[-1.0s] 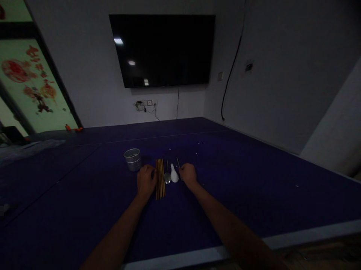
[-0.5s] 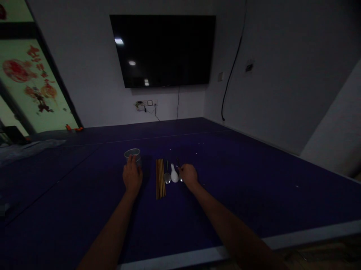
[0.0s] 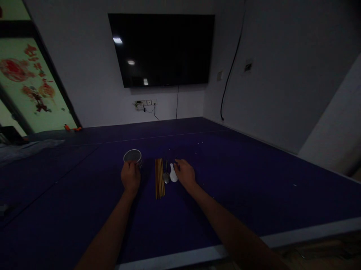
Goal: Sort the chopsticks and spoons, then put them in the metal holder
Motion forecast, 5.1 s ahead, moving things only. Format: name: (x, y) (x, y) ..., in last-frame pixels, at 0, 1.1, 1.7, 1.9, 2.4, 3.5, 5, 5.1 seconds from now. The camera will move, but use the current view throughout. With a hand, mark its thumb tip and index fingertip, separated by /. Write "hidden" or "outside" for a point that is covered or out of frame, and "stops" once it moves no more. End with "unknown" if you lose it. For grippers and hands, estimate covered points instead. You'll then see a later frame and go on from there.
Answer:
round metal holder: (133, 159) (168, 162) (192, 156) stops
left hand: (137, 165)/(138, 162) (161, 175)/(164, 169) (158, 171)/(157, 173) (158, 172)/(157, 174) (159, 173)/(156, 175) (164, 175)/(166, 168) unknown
right hand: (175, 165)/(174, 160) (169, 168)/(177, 152) (186, 160)/(200, 151) (186, 161)/(200, 152) (183, 157)/(201, 147) (167, 176)/(163, 175) stops

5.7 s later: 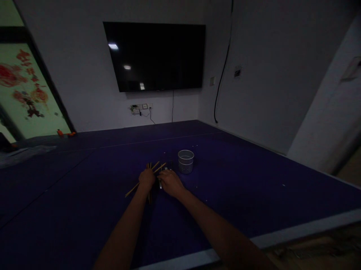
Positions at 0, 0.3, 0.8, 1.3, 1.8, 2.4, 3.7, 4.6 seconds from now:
bunch of wooden chopsticks: (148, 178) (147, 178) (144, 157) (146, 162) (165, 166) (189, 140) (194, 149) hidden
left hand: (153, 176)/(152, 175) (153, 176)/(152, 174) (146, 157)/(147, 153) (152, 164)/(152, 167) (156, 174)/(157, 171) (158, 173)/(153, 162) (157, 175)/(159, 175) (159, 176)/(161, 176)
right hand: (162, 181)/(157, 181) (162, 181)/(157, 180) (152, 181)/(151, 173) (155, 184)/(153, 183) (162, 171)/(161, 168) (186, 136)/(182, 143) (187, 148)/(191, 151) unknown

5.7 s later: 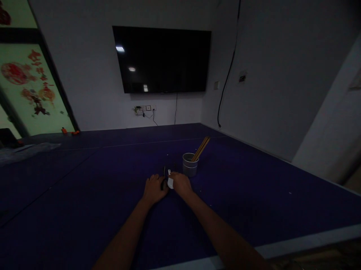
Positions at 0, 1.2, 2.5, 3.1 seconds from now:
metal spoon: (165, 178) (177, 169) hidden hidden
left hand: (167, 186)/(165, 180) (172, 183)/(178, 178) (168, 180)/(170, 173) (164, 177)/(165, 177)
right hand: (175, 180)/(166, 178) (179, 160)/(175, 163) (199, 158)/(201, 155) (169, 177)/(173, 176)

